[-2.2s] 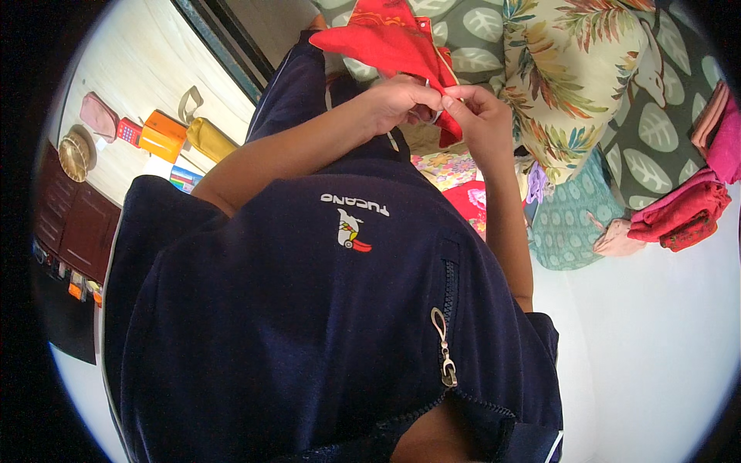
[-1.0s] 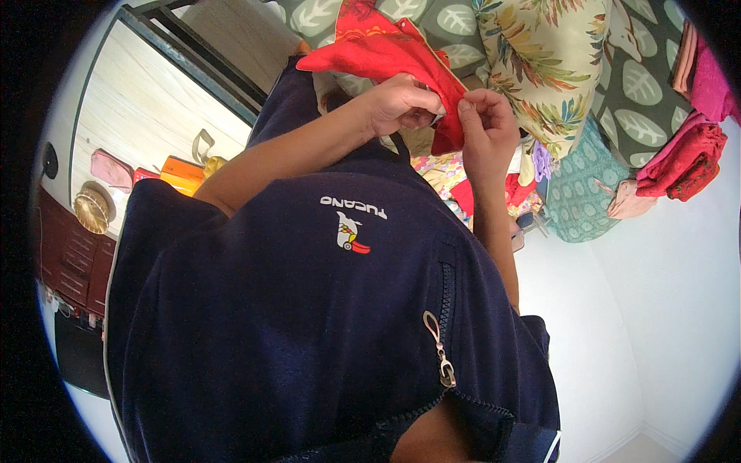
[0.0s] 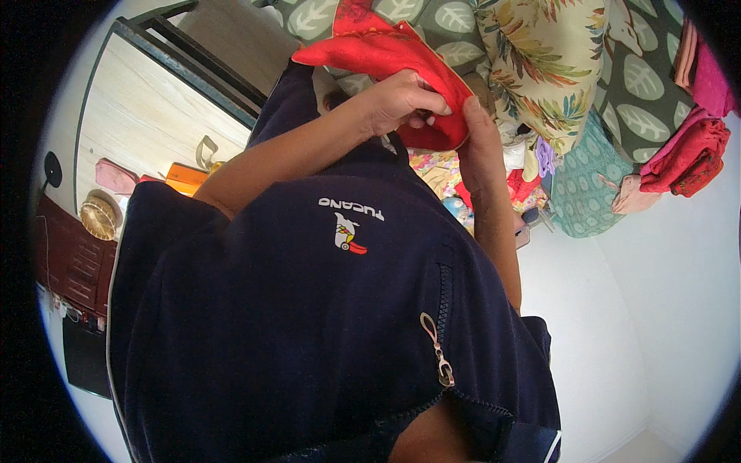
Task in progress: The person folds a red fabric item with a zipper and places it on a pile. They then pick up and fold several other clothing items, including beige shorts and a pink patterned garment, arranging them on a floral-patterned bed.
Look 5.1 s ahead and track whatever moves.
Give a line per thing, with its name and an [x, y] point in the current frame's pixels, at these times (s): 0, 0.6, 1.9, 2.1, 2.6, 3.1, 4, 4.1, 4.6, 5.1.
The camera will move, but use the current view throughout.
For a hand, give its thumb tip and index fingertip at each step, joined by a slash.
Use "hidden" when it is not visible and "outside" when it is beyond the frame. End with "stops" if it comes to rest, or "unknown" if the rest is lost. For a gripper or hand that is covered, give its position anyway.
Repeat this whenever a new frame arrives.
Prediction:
red zippered fabric cover: [396, 56] [398, 54] [407, 73] [408, 81] [411, 96] [410, 94] [395, 88] stops
left hand: [448, 108]/[450, 109] [441, 114]/[444, 113] [444, 104]/[432, 121] [446, 117]/[438, 131] [447, 145]/[449, 142] [441, 135]/[445, 135] [452, 126]/[445, 140] [451, 124]/[448, 138] [428, 127]/[431, 138] [425, 129]/[427, 135]
right hand: [472, 99]/[449, 97] [466, 102]/[454, 116] [465, 113]/[452, 106] [471, 120]/[456, 112] [472, 130]/[455, 125] [471, 132]/[456, 124] [450, 140]/[468, 121] [448, 143]/[463, 127] [448, 131]/[445, 128] [446, 130]/[443, 128]

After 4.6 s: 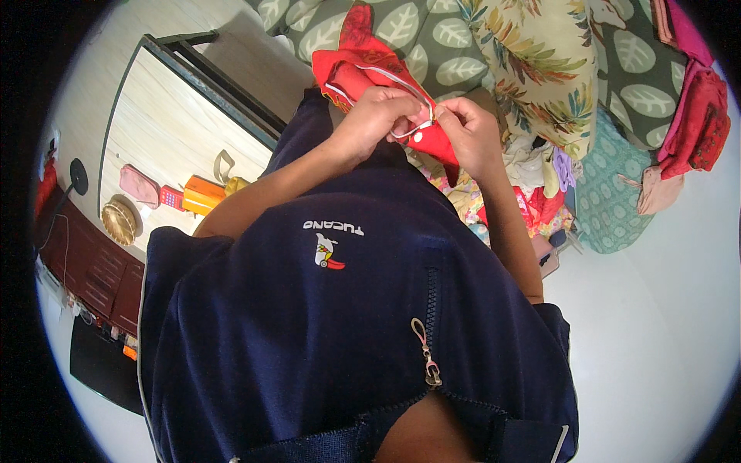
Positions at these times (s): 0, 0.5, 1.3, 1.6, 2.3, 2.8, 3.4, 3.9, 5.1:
red zippered fabric cover: [377, 72] [382, 73] [387, 68] [387, 64] [389, 65] [394, 70] [402, 75] stops
left hand: [417, 106]/[423, 118] [416, 111]/[420, 118] [415, 102]/[425, 103] [422, 104]/[431, 106] [424, 105]/[431, 110] [422, 103]/[430, 109] [432, 112]/[440, 114] [432, 97]/[436, 105] [439, 113]/[440, 114]
right hand: [440, 111]/[438, 111] [437, 110]/[436, 111] [453, 100]/[458, 94] [441, 109]/[445, 98] [446, 96]/[449, 96] [453, 109]/[443, 114] [465, 98]/[451, 98] [462, 97]/[442, 95] [457, 96]/[451, 115]

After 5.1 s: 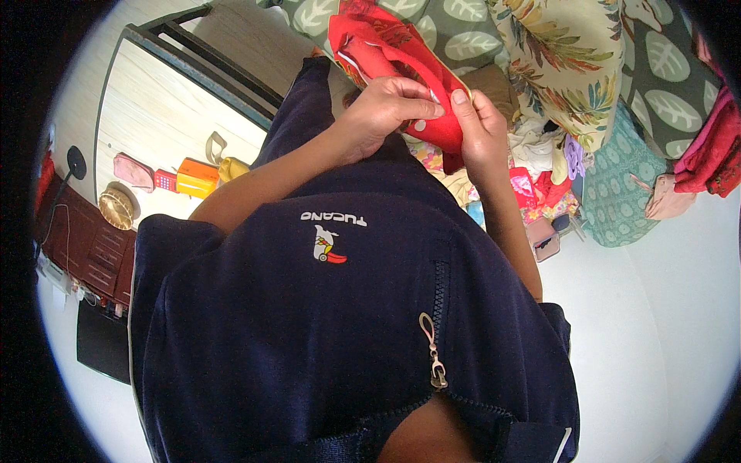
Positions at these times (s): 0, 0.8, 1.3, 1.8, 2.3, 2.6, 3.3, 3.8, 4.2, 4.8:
red zippered fabric cover: [401, 60] [405, 61] [398, 66] [393, 63] [388, 65] [380, 66] [396, 67] [398, 60] [393, 44] [391, 48]
left hand: [439, 109]/[440, 109] [429, 97]/[436, 98] [443, 120]/[441, 119] [442, 123]/[429, 120] [437, 127]/[428, 124] [432, 127]/[425, 128] [421, 104]/[431, 110] [430, 110]/[437, 109] [434, 102]/[441, 104] [433, 100]/[439, 97]
right hand: [461, 90]/[453, 111] [473, 89]/[445, 91] [463, 98]/[454, 116] [445, 111]/[472, 96] [446, 108]/[451, 101] [432, 116]/[438, 107] [458, 102]/[450, 98] [458, 107]/[453, 101] [464, 96]/[450, 103] [454, 98]/[453, 107]

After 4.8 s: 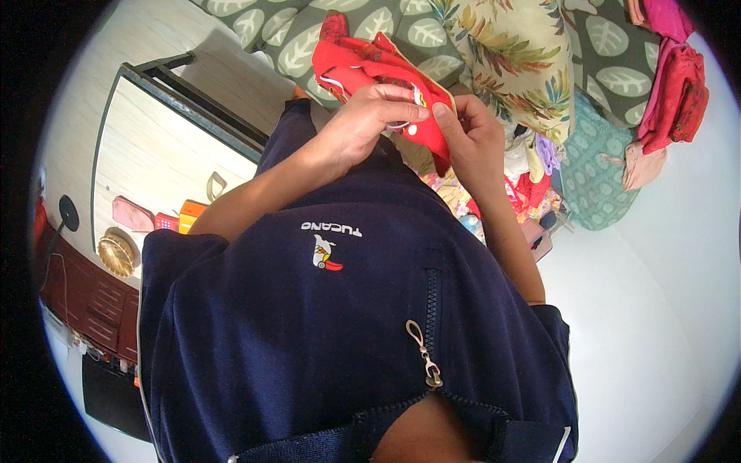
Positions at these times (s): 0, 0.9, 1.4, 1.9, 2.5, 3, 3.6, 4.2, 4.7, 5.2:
red zippered fabric cover: [387, 73] [411, 71] [400, 73] [394, 77] [400, 81] [399, 78] [402, 75] [399, 72] [391, 75] [404, 77]
left hand: [424, 109]/[427, 107] [435, 117]/[442, 116] [424, 104]/[431, 110] [426, 119]/[431, 118] [424, 108]/[431, 111] [417, 102]/[423, 111] [416, 107]/[420, 116] [423, 111]/[426, 119] [417, 116]/[419, 120] [421, 113]/[428, 118]
right hand: [440, 105]/[440, 113] [468, 112]/[459, 121] [462, 104]/[450, 108] [454, 108]/[442, 112] [461, 109]/[446, 110] [457, 107]/[444, 108] [444, 106]/[432, 103] [444, 122]/[448, 114] [432, 123]/[438, 112] [457, 94]/[444, 92]

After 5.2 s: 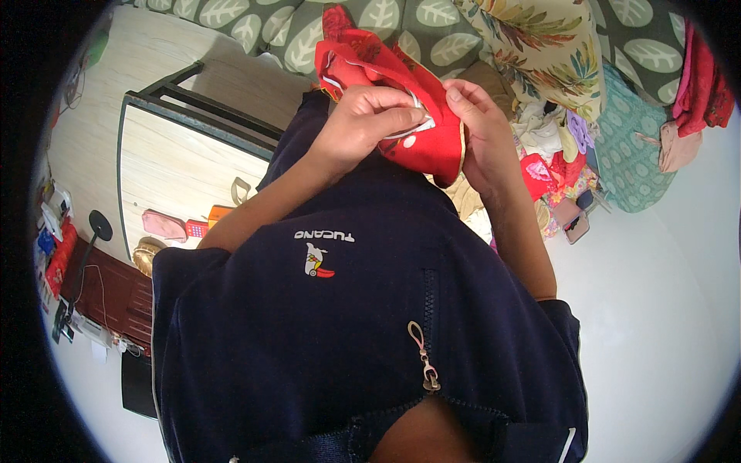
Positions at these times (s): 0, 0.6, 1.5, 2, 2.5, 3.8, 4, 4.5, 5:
left hand: [416, 116]/[426, 120] [412, 109]/[422, 113] [423, 107]/[430, 104] [430, 108]/[433, 114] [435, 117]/[431, 133] [437, 127]/[433, 132] [435, 134]/[430, 139] [432, 136]/[425, 140] [433, 141]/[430, 143]
right hand: [457, 87]/[444, 85] [450, 102]/[432, 102] [462, 95]/[458, 114] [460, 98]/[453, 117] [439, 109]/[450, 108] [451, 121]/[437, 137] [449, 124]/[453, 143] [447, 124]/[454, 144] [453, 133]/[452, 151]

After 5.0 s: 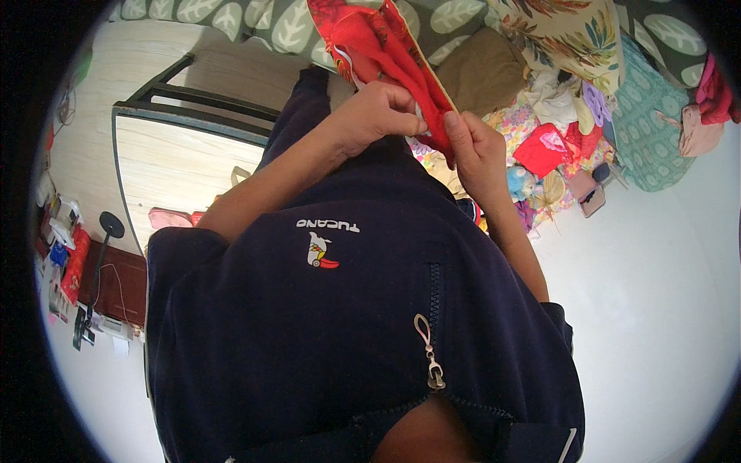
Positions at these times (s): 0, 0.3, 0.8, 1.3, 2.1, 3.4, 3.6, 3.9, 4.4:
red zippered fabric cover: [389, 60] [394, 64] [400, 66] [404, 64] [548, 92] [495, 155] [493, 129] [469, 110] [489, 122]
left hand: [425, 127]/[423, 129] [440, 125]/[437, 130] [438, 126]/[438, 131] [445, 125]/[444, 130] [372, 43]/[375, 23] [297, 8]/outside [298, 8]/outside [273, 1]/outside [254, 24]/[250, 17]
right hand: [448, 118]/[449, 136] [460, 102]/[457, 120] [468, 102]/[461, 119] [477, 101]/[463, 116] [686, 180]/[666, 135] [649, 241]/[645, 210] [632, 229]/[627, 201] [603, 198]/[601, 179] [622, 206]/[624, 187]

